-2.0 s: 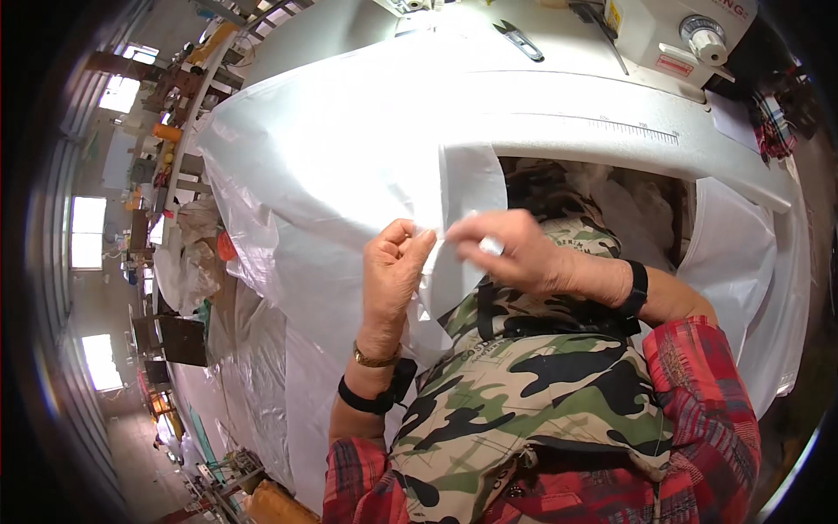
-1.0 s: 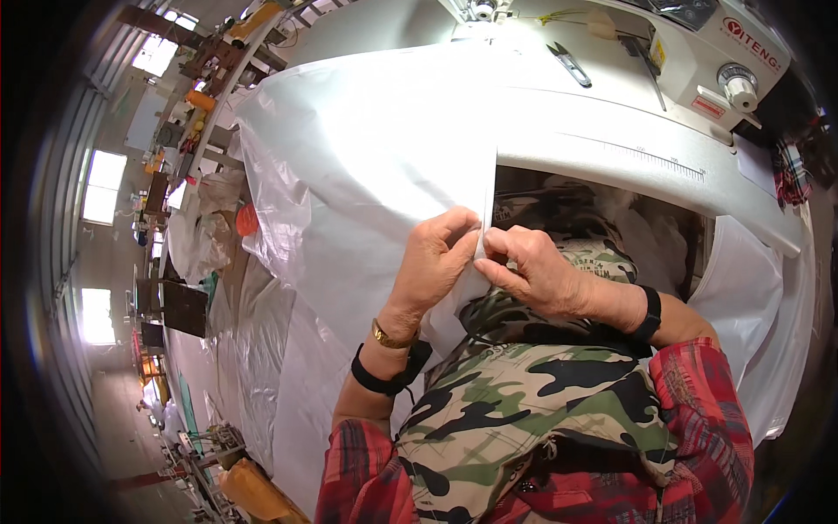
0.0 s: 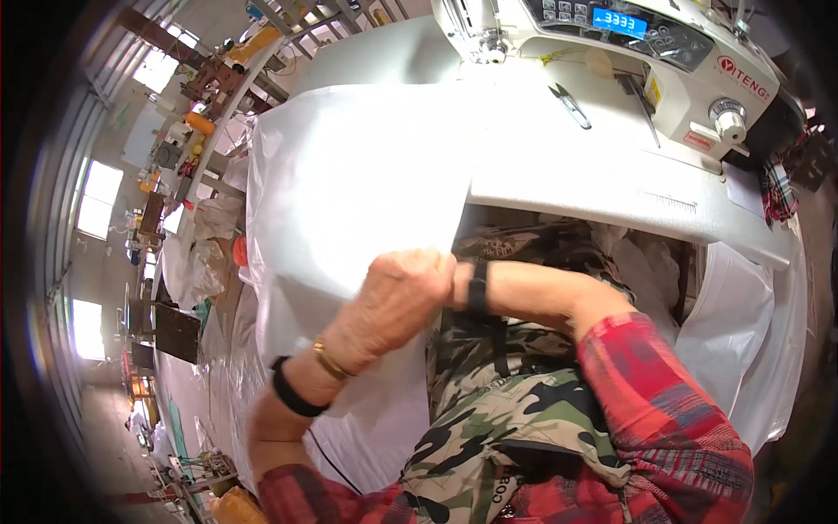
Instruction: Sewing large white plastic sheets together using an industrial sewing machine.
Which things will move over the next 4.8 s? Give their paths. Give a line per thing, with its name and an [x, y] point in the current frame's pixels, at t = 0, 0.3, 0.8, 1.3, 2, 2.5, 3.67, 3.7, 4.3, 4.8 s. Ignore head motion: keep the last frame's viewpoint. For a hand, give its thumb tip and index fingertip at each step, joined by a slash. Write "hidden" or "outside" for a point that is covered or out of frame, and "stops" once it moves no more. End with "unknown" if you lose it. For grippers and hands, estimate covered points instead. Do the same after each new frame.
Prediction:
large white layered plastic sheet: [356, 216] [348, 218] [346, 233] [336, 252] [333, 258] [334, 260] [342, 243] [343, 240] [361, 224] [354, 226]
left hand: [437, 279]/[435, 277] [438, 278]/[436, 281] [455, 281]/[452, 280] [460, 271]/[455, 270] [459, 268]/[453, 268] [460, 266]/[451, 267] [450, 276]/[444, 277] [447, 276]/[441, 278] [437, 275]/[435, 271] [435, 273]/[434, 268]
right hand: [389, 291]/[385, 285] [472, 251]/[476, 247] [506, 120]/[501, 116] [511, 109]/[503, 108] [510, 107]/[499, 105] [508, 109]/[496, 107] [492, 136]/[493, 134] [490, 139]/[492, 136] [484, 164]/[461, 163] [493, 114]/[482, 110]

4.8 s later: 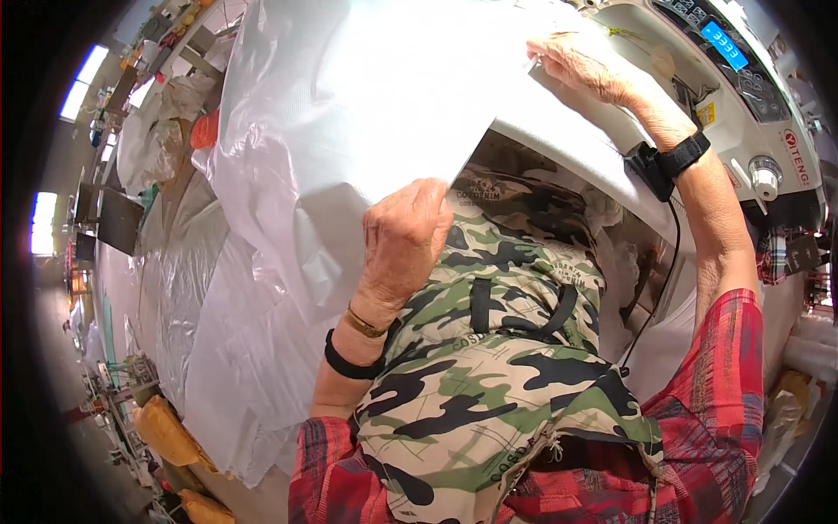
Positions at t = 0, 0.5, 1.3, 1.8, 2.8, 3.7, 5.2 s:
large white layered plastic sheet: [354, 118] [352, 126] [354, 149] [347, 146] [355, 143] [374, 132] [363, 91]
left hand: [440, 199]/[442, 193] [442, 213]/[449, 192] [455, 207]/[451, 177] [452, 178]/[446, 175] [484, 207]/[490, 186] [474, 221]/[490, 196] [534, 56]/[535, 53]
right hand: [550, 59]/[540, 50] [549, 47]/[547, 44] [539, 45]/[539, 38] [543, 62]/[527, 49] [547, 52]/[534, 50] [536, 72]/[552, 49] [533, 75]/[539, 52]

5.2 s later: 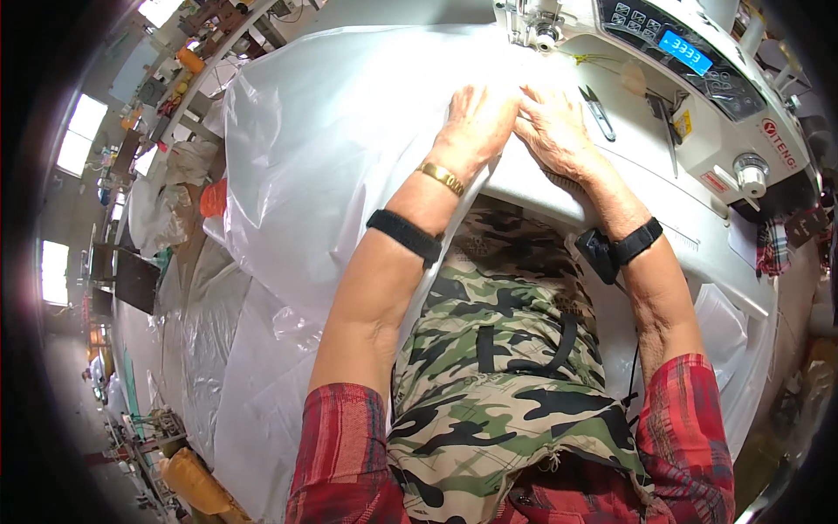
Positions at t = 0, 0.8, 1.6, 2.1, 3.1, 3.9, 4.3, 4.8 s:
large white layered plastic sheet: [354, 164] [349, 202] [394, 224] [393, 225] [384, 257] [418, 216] [412, 232] [412, 265]
left hand: [506, 105]/[508, 100] [405, 139]/[389, 106] [405, 129]/[395, 100] [414, 157]/[393, 124] [311, 435]/[309, 433] [397, 356]/[404, 338] [449, 313]/[422, 295] [408, 260]/[401, 263]
right hand: [510, 123]/[513, 97] [510, 148]/[515, 132] [595, 304]/[591, 302] [454, 237]/[460, 236] [491, 327]/[487, 337] [461, 227]/[475, 217] [404, 348]/[407, 348] [528, 260]/[522, 247]

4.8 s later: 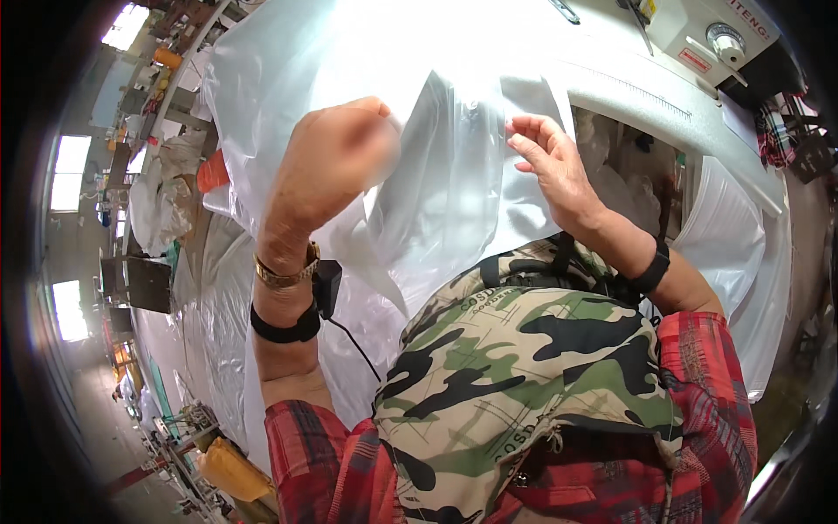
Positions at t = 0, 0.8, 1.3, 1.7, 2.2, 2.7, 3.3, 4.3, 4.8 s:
large white layered plastic sheet: [386, 151] [370, 138] [377, 126] [375, 134] [369, 134] [355, 144] [348, 122] [318, 105] [327, 136]
left hand: [377, 137]/[371, 143] [453, 167]/[427, 180] [441, 169]/[448, 176] [448, 150]/[443, 171] [436, 157]/[431, 162] [439, 163]/[430, 166] [453, 159]/[453, 165] [409, 178]/[401, 182] [398, 179]/[402, 154]
right hand: [508, 137]/[501, 130] [474, 171]/[483, 185] [449, 219]/[459, 222] [443, 221]/[466, 225] [440, 164]/[437, 182] [531, 142]/[541, 121] [464, 199]/[469, 191] [376, 215]/[367, 207] [441, 81]/[436, 75]

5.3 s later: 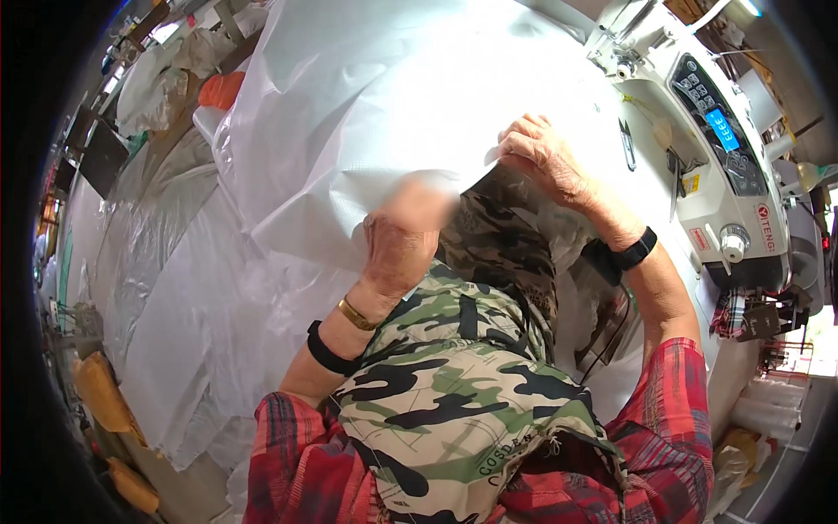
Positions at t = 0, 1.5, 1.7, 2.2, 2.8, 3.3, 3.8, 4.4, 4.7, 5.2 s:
large white layered plastic sheet: [373, 138] [421, 76] [415, 71] [398, 71] [385, 112] [433, 147] [433, 138] [457, 132] [465, 141] [449, 142]
left hand: [445, 204]/[445, 191] [504, 168]/[492, 169] [532, 139]/[519, 138] [554, 106]/[556, 94] [467, 65]/[467, 73] [473, 67]/[463, 80] [499, 147]/[490, 71] [505, 129]/[524, 101] [492, 123]/[497, 122] [534, 169]/[529, 160]
right hand: [506, 161]/[506, 155] [537, 130]/[558, 109] [544, 125]/[557, 115] [552, 117]/[558, 107] [456, 242]/[441, 215] [555, 294]/[557, 288] [498, 172]/[490, 162] [525, 203]/[512, 202] [538, 202]/[523, 191] [534, 200]/[520, 202]

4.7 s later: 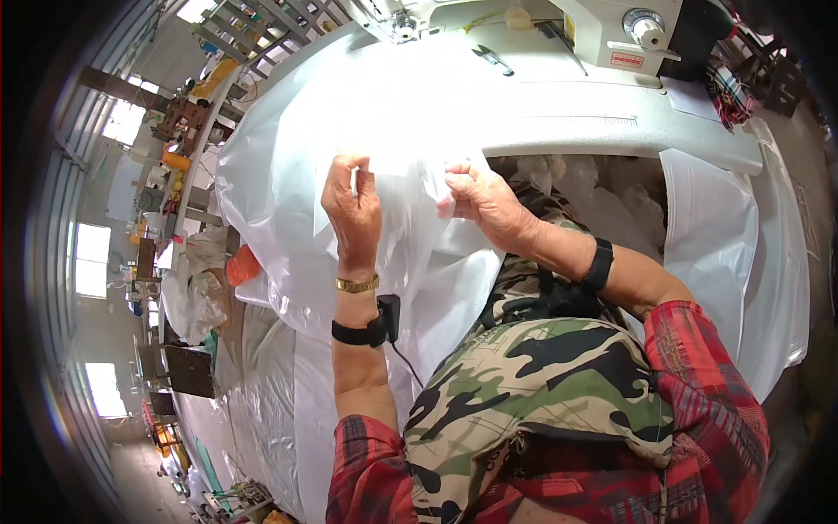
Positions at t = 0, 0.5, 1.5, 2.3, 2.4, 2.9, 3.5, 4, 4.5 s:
large white layered plastic sheet: [360, 190] [353, 199] [351, 214] [353, 204] [353, 204] [354, 215] [341, 195] [345, 176] [331, 177]
left hand: [365, 163]/[363, 161] [417, 161]/[409, 159] [447, 187]/[435, 181] [420, 182]/[428, 184] [417, 183]/[424, 185] [429, 186]/[427, 196] [425, 187]/[431, 191] [358, 165]/[359, 171] [411, 193]/[403, 196]
right hand: [448, 176]/[440, 177] [447, 176]/[447, 184] [444, 216]/[454, 219] [435, 258]/[433, 254] [437, 258]/[434, 253] [491, 243]/[508, 236] [427, 255]/[450, 247] [412, 206]/[428, 167] [360, 278]/[356, 273]

